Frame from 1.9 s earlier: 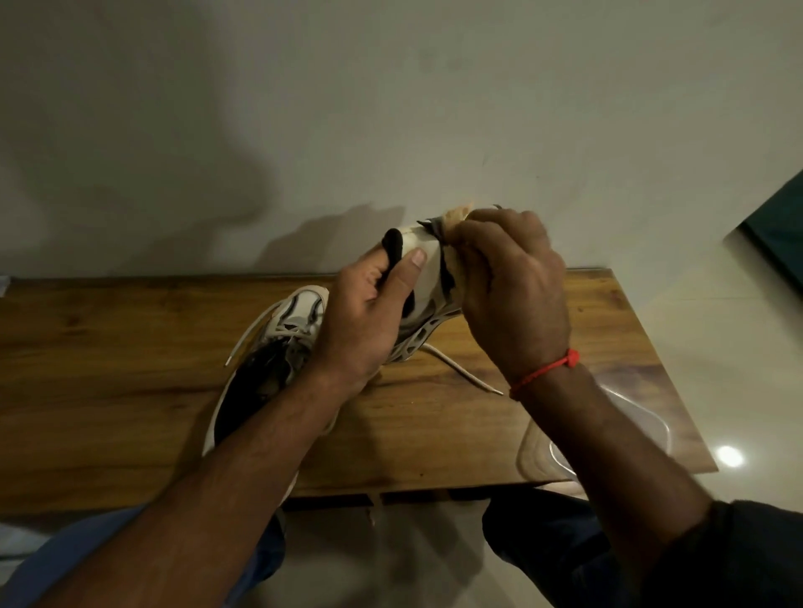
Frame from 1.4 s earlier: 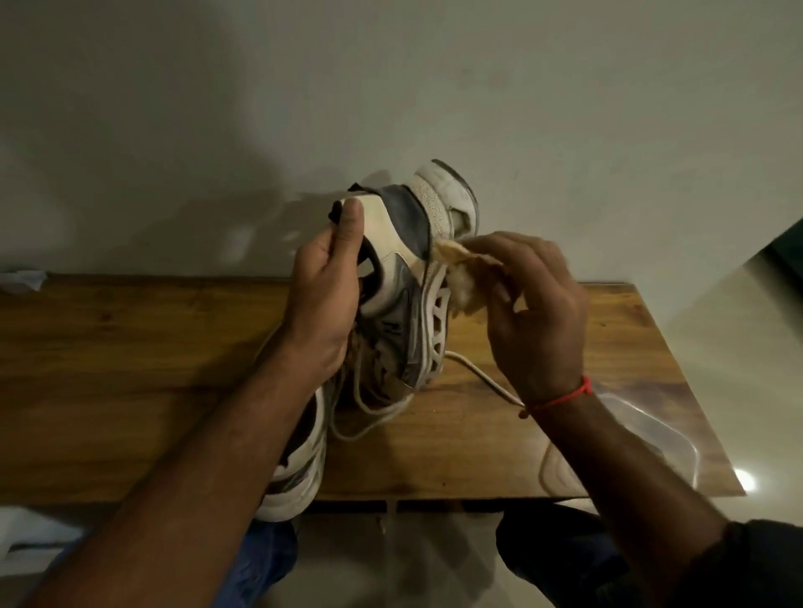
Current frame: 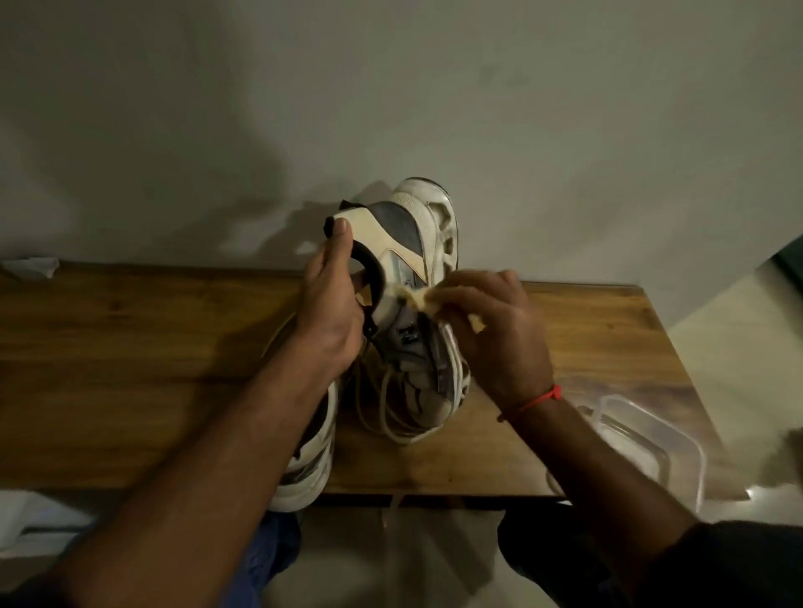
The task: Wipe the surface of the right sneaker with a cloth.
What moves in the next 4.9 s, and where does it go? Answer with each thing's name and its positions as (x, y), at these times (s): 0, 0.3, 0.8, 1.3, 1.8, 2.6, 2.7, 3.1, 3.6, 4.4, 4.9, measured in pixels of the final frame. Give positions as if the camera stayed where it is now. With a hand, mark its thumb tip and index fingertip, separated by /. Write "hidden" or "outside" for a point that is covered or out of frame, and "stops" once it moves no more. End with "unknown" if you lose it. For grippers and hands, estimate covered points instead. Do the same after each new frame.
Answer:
white and grey sneaker: (406, 307) (426, 328) (423, 328) (444, 343) (450, 368) (427, 314) (432, 323) (457, 328) (462, 348) (434, 381) (475, 432)
small beige cloth: (418, 298) (439, 280) (444, 283) (434, 267) (447, 277) (430, 261) (426, 242) (431, 223) (473, 231) (445, 317) (477, 319)
left hand: (345, 222)/(363, 225) (368, 238)/(380, 242) (366, 239)/(380, 245) (403, 237)/(424, 243) (408, 260)/(434, 269) (370, 228)/(387, 227) (382, 234)/(403, 235) (429, 256)/(440, 250) (446, 256)/(453, 270) (420, 293)/(435, 285) (514, 417)/(464, 369)
right hand: (442, 300)/(435, 293) (441, 292)/(451, 287) (434, 297)/(449, 281) (448, 268)/(449, 252) (458, 276)/(460, 271) (439, 248)/(439, 243) (440, 229)/(437, 220) (448, 208)/(435, 212) (504, 237)/(503, 235) (462, 309)/(451, 299) (472, 315)/(467, 305)

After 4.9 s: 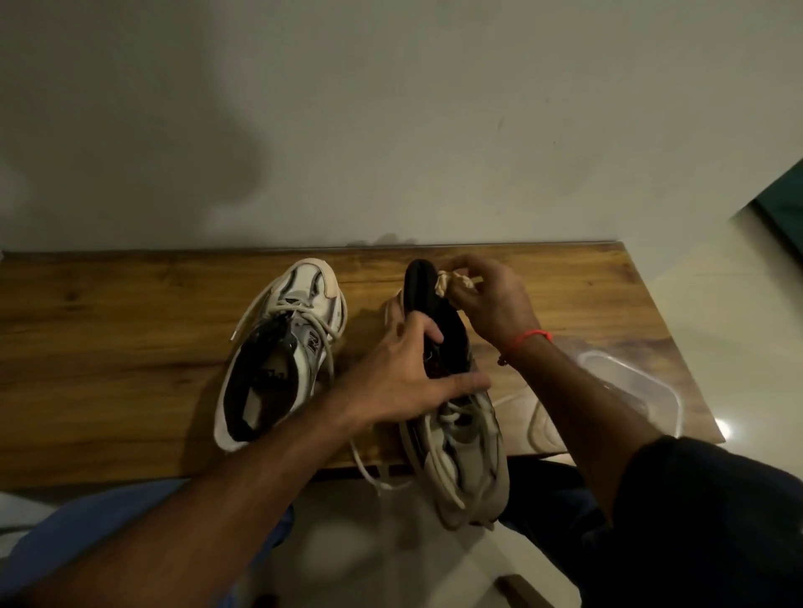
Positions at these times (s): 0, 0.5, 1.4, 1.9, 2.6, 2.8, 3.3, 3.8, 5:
white and grey sneaker: (452, 399) (398, 355) (412, 364) (407, 369) (396, 343) (392, 338) (400, 355) (405, 357) (400, 329)
small beige cloth: (452, 283) (444, 295) (445, 327) (446, 308) (447, 279) (447, 270) (424, 290) (421, 295) (426, 305)
left hand: (489, 380)/(440, 336) (379, 306)/(380, 311) (462, 349)/(425, 325) (463, 306)/(420, 308) (403, 271)/(405, 293) (385, 266)/(401, 283) (394, 276)/(415, 285) (394, 278)/(404, 304) (376, 284)/(397, 295)
right hand: (446, 280)/(440, 270) (458, 288)/(448, 285) (443, 309)/(443, 304) (452, 315)/(444, 305) (449, 279)/(447, 264) (446, 274)/(440, 256) (429, 290)/(425, 282) (427, 290)/(427, 284) (430, 312)/(419, 284)

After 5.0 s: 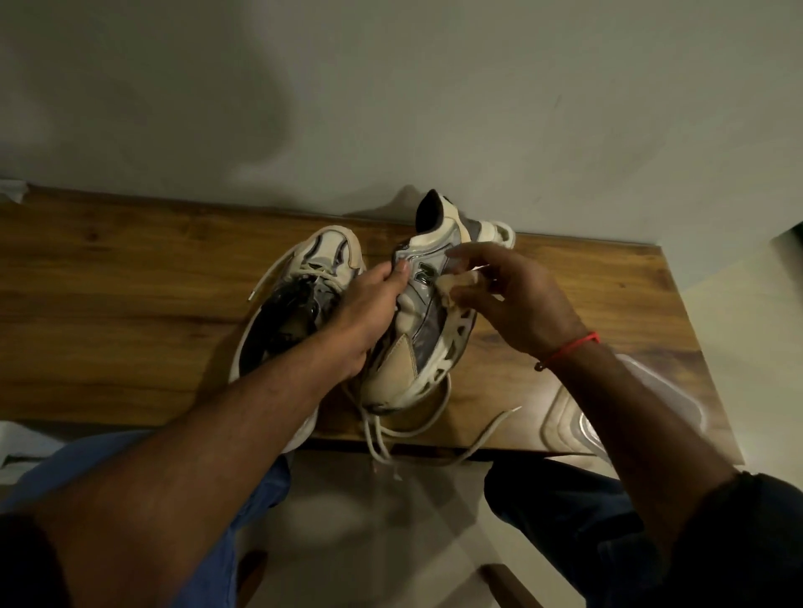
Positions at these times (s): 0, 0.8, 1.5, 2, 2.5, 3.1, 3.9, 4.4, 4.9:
white and grey sneaker: (424, 307) (415, 297) (427, 306) (423, 305) (432, 288) (425, 304) (437, 326) (439, 321) (441, 306)
small beige cloth: (454, 286) (428, 308) (451, 279) (443, 291) (394, 355) (459, 280) (454, 266) (495, 264) (348, 383)
left hand: (404, 258)/(424, 272) (399, 253)/(421, 265) (406, 255)/(425, 265) (403, 254)/(425, 268) (405, 253)/(424, 276) (408, 252)/(429, 274) (430, 271)/(452, 288) (425, 268)/(439, 270) (418, 262)/(432, 267)
right hand: (458, 293)/(450, 263) (430, 297)/(422, 291) (459, 270)/(454, 265) (440, 287)/(447, 281) (402, 355)/(392, 346) (467, 266)/(463, 258) (461, 272)/(458, 269) (507, 262)/(503, 257) (383, 386)/(364, 378)

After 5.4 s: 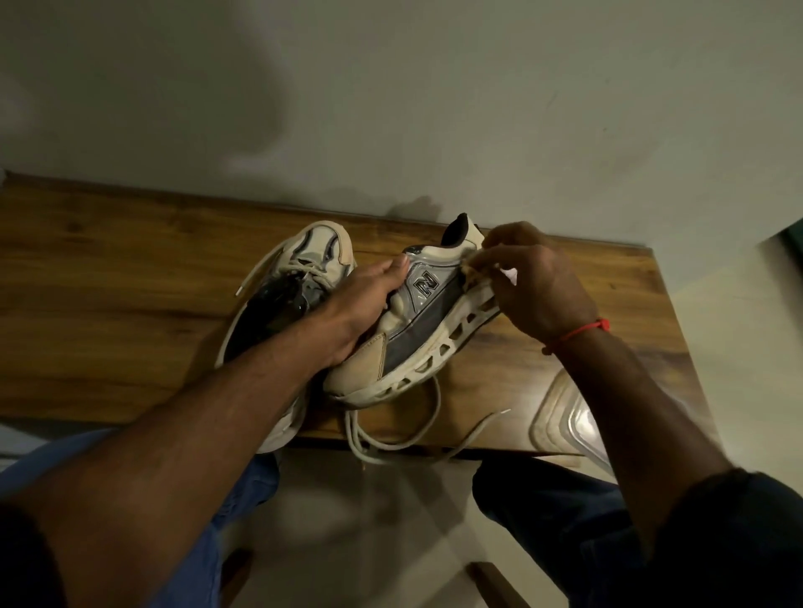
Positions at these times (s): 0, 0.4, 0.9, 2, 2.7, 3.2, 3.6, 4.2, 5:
white and grey sneaker: (420, 313) (422, 314) (414, 304) (417, 295) (428, 312) (439, 308) (439, 311) (433, 314) (429, 307)
small beige cloth: (472, 271) (472, 269) (414, 319) (392, 324) (475, 273) (493, 265) (497, 297) (488, 319) (393, 350)
left hand: (408, 262)/(423, 276) (412, 258)/(433, 276) (397, 253)/(408, 289) (407, 255)/(421, 267) (432, 281)/(431, 296) (466, 297)/(437, 316) (424, 344)/(439, 308) (400, 334)/(391, 319) (393, 304)/(407, 299)
right hand: (486, 268)/(473, 264) (480, 265)/(485, 249) (416, 309)/(404, 306) (413, 336)/(402, 331) (488, 272)/(482, 263) (496, 266)/(491, 247) (497, 290)/(496, 278) (484, 307)/(484, 297) (407, 351)/(400, 349)

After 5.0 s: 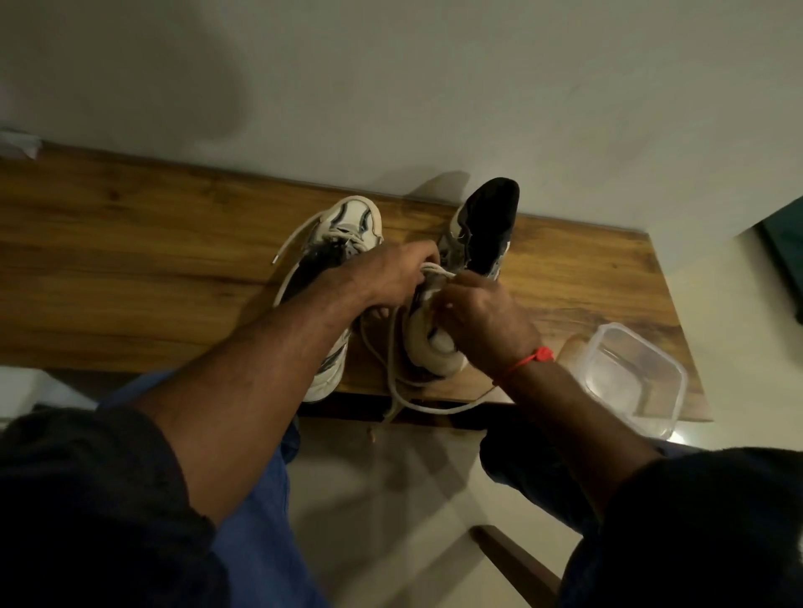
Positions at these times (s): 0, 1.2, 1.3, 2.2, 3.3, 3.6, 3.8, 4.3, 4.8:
white and grey sneaker: (459, 273) (465, 284) (464, 282) (466, 282) (468, 279) (468, 278) (469, 274) (463, 256) (462, 263)
small beige cloth: (429, 310) (464, 349) (473, 338) (471, 297) (445, 311) (428, 400) (456, 331) (455, 367) (475, 310)
left hand: (427, 270)/(439, 266) (447, 290)/(454, 271) (447, 288)/(452, 272) (452, 286)/(454, 269) (455, 282)/(456, 267) (454, 284)/(454, 267) (455, 281)/(454, 263) (445, 261)/(437, 248) (450, 265)/(442, 253)
right hand: (442, 310)/(435, 309) (478, 347)/(467, 340) (482, 324)/(470, 317) (489, 293)/(484, 284) (459, 304)/(448, 296) (429, 384)/(413, 385) (467, 319)/(457, 310) (479, 365)/(470, 358) (480, 315)/(476, 305)

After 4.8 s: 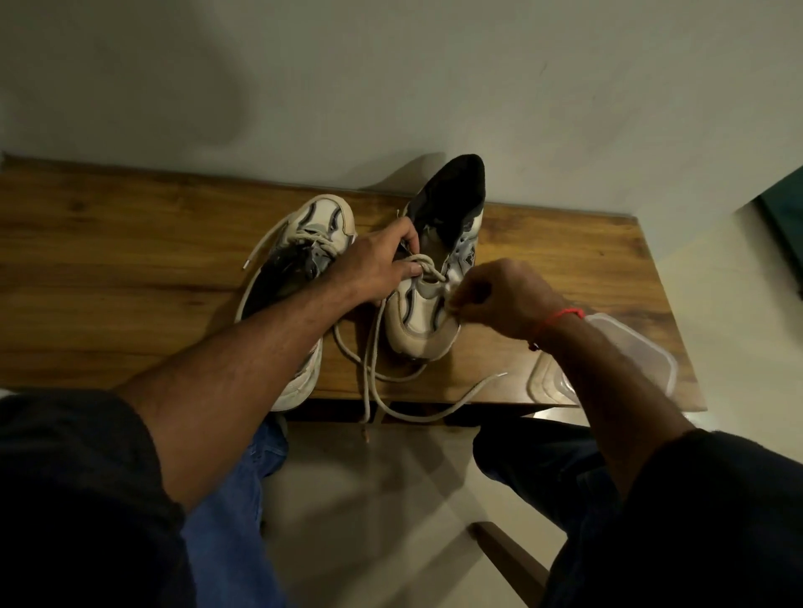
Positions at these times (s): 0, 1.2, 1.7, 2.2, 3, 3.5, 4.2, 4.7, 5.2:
white and grey sneaker: (435, 258) (443, 254) (438, 258) (449, 264) (464, 233) (463, 222) (442, 239) (417, 238) (437, 247)
small beige cloth: (450, 307) (417, 321) (523, 320) (516, 294) (507, 212) (534, 184) (493, 194) (427, 240) (489, 200)
left hand: (423, 262)/(414, 249) (432, 270)/(426, 247) (424, 272)/(434, 242) (438, 293)/(455, 246) (451, 238)/(451, 254) (456, 221)/(470, 228) (419, 222)/(425, 222) (401, 219)/(404, 210) (417, 238)/(414, 226)
right hand: (456, 313)/(451, 302) (441, 331)/(406, 309) (522, 303)/(505, 310) (525, 273)/(511, 271) (527, 205)/(519, 188) (560, 177)/(557, 162) (510, 192)/(510, 182) (429, 245)/(434, 239) (500, 199)/(505, 191)

